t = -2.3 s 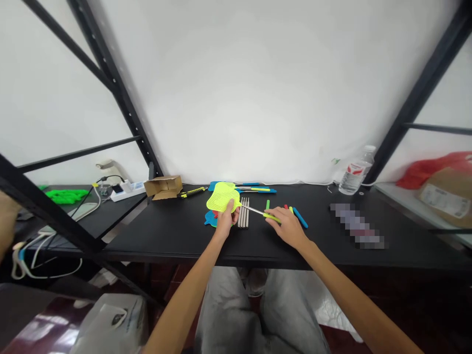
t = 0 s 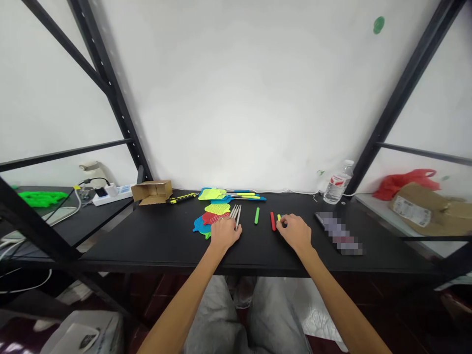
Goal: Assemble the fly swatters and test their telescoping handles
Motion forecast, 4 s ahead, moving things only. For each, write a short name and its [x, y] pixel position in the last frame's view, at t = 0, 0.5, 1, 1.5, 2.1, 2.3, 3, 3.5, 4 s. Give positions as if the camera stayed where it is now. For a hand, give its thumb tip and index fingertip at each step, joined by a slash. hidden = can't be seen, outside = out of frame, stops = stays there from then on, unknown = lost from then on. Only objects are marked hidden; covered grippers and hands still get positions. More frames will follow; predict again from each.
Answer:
yellow handle grip: [280, 218] [279, 221] [276, 214] [245, 221] [245, 220] [247, 221] [252, 222] stops
telescoping metal rod: [239, 215] [239, 211] [224, 199] [216, 209] [219, 210] [223, 212] [234, 216] stops
left hand: [239, 226]/[234, 230] [238, 219]/[236, 226] [224, 208]/[223, 203] [229, 210]/[223, 209] [235, 215]/[230, 213] [239, 218]/[234, 216] [225, 208]/[226, 211] [229, 210]/[230, 213] [231, 211]/[232, 213]
right hand: [281, 221]/[283, 223] [279, 224]/[281, 226] [279, 218]/[277, 215] [254, 223]/[251, 223] stops

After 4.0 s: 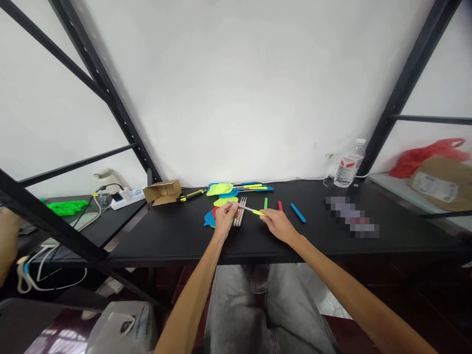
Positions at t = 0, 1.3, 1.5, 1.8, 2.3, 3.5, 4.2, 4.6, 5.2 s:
yellow handle grip: [260, 213] [270, 208] [269, 209] [269, 211] [268, 211] [269, 213] [267, 215] [266, 215] [266, 211]
telescoping metal rod: [244, 207] [251, 197] [251, 198] [249, 202] [248, 203] [249, 208] [249, 210] [249, 209] [246, 207]
left hand: [238, 204]/[239, 206] [234, 212]/[231, 207] [228, 206]/[229, 205] [219, 205]/[224, 198] [220, 205]/[223, 202] [221, 208]/[227, 205] [225, 209]/[230, 212] [226, 207]/[231, 209] [230, 205]/[235, 206]
right hand: [262, 216]/[257, 215] [268, 208]/[266, 212] [268, 208]/[266, 211] [267, 210]/[264, 212] [267, 211]/[265, 214] [267, 214]/[263, 214] [265, 213]/[261, 216] [264, 212]/[261, 216] [267, 211]/[264, 211]

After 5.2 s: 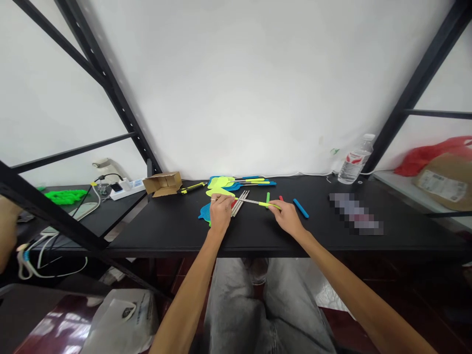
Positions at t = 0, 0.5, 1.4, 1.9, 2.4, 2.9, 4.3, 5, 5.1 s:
yellow swatter head: [221, 193] [216, 194] [230, 183] [221, 177] [220, 181] stops
yellow handle grip: [268, 206] [267, 204] [276, 194] [256, 175] [252, 181] [258, 182] stops
telescoping metal rod: [249, 201] [245, 199] [255, 190] [241, 177] [240, 181] [240, 181] hidden hidden hidden
green handle grip: [268, 199] [268, 199] [268, 199] [268, 199] [268, 199] [268, 199] [252, 201] stops
left hand: [232, 199]/[237, 200] [231, 198]/[234, 197] [239, 209]/[242, 199] [243, 211]/[243, 203] [242, 211]/[243, 203] [241, 210]/[242, 202] [229, 194]/[224, 191] [230, 196]/[228, 196] [231, 196]/[228, 197]
right hand: [270, 206]/[266, 206] [267, 207]/[264, 203] [271, 194]/[270, 193] [254, 175]/[254, 175] [251, 181]/[252, 181] [267, 189]/[267, 187] [260, 204]/[256, 202] stops

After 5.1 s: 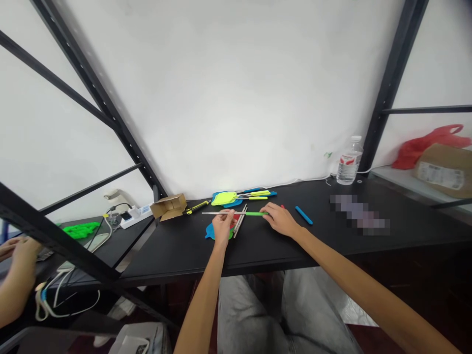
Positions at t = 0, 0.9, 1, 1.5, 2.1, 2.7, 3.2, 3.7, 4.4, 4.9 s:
green handle grip: [255, 213] [257, 223] [258, 224] [259, 214] [260, 213] [260, 216] [257, 210] [256, 214] [255, 218] [260, 221]
telescoping metal rod: [223, 213] [233, 217] [234, 218] [240, 213] [241, 212] [241, 213] [237, 210] [239, 211] [238, 215] [243, 212]
left hand: [233, 211]/[232, 212] [250, 222]/[247, 220] [251, 222]/[248, 220] [233, 210]/[233, 211] [235, 212]/[235, 211] [236, 212]/[235, 210] [226, 209]/[225, 209] [230, 210]/[229, 209] [232, 212]/[233, 211] [242, 219]/[238, 215]
right hand: [265, 215]/[260, 214] [257, 227]/[253, 222] [256, 227]/[253, 224] [262, 216]/[260, 215] [264, 214]/[261, 214] [261, 217]/[258, 215] [265, 211]/[263, 211] [265, 214]/[267, 221] [264, 219]/[268, 228] [259, 222]/[260, 223]

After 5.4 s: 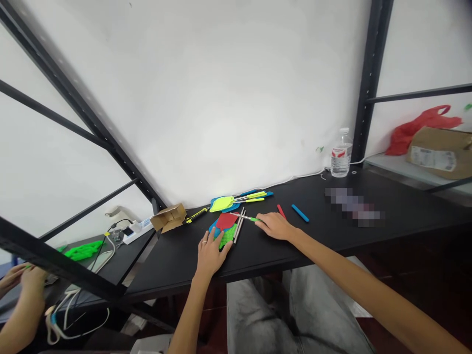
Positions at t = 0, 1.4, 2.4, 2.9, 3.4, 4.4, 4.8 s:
telescoping metal rod: [240, 215] [248, 207] [247, 214] stops
green swatter head: [227, 236] [229, 215] [219, 209] [220, 209] [221, 209] [223, 207] [223, 205]
left hand: [230, 242]/[224, 232] [220, 216]/[222, 220] [223, 210]/[208, 210] [224, 210]/[209, 210] [225, 210]/[210, 210] [228, 210]/[213, 207] [229, 210]/[214, 205]

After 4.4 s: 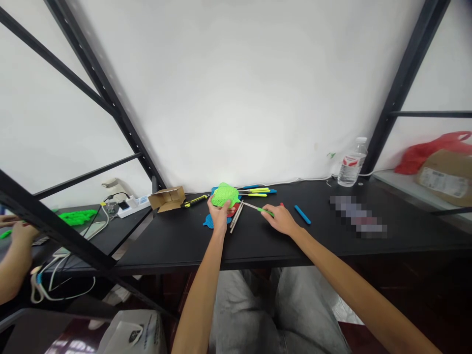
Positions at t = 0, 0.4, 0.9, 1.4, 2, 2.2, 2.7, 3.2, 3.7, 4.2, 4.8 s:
green handle grip: [267, 211] [267, 211] [264, 211] [264, 210] [264, 209] [263, 209] [262, 209] [260, 208] [255, 203] [249, 192] [252, 193]
telescoping metal rod: [250, 206] [251, 205] [247, 205] [247, 204] [248, 203] [247, 203] [243, 202] [244, 202] [234, 201] [233, 192] [239, 194]
green swatter head: [226, 196] [226, 193] [224, 194] [223, 194] [225, 194] [224, 194] [219, 194] [222, 192] [212, 199] [216, 190] [220, 193]
left hand: [230, 200]/[215, 194] [232, 200]/[216, 193] [229, 200]/[213, 194] [228, 200]/[223, 198] [231, 199]/[226, 200] [230, 199]/[226, 199] [225, 200]/[220, 199] [227, 199]/[221, 204] [220, 200]/[215, 205] [222, 191]/[217, 191] [234, 206]/[227, 208]
right hand: [263, 212]/[262, 214] [263, 210]/[262, 213] [262, 210]/[260, 209] [264, 212]/[265, 211] [267, 208]/[266, 213] [266, 208]/[265, 213] [264, 211]/[265, 211] [266, 210]/[267, 215] [267, 206]/[264, 205] [277, 200]/[275, 203] [275, 208]/[270, 205]

